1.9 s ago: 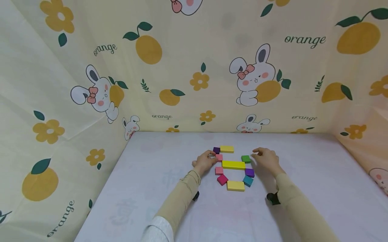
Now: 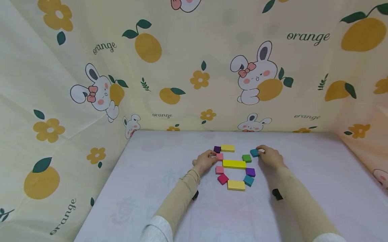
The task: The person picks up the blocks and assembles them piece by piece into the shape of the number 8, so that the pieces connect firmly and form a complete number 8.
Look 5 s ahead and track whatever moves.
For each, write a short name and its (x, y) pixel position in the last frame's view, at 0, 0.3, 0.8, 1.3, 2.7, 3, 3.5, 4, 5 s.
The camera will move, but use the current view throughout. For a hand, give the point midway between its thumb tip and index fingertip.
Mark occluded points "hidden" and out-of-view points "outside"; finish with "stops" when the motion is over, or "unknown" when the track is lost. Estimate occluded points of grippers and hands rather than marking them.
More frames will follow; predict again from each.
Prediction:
teal square block: (255, 153) (249, 151) (245, 150) (243, 150) (247, 152) (244, 151) (243, 151) (243, 152) hidden
left hand: (221, 156) (221, 156) (221, 156) (220, 156) (220, 156) (220, 156) (220, 156) (217, 152) (220, 149)
right hand: (261, 150) (255, 149) (253, 148) (250, 149) (253, 150) (250, 149) (249, 149) (249, 148) (234, 153)

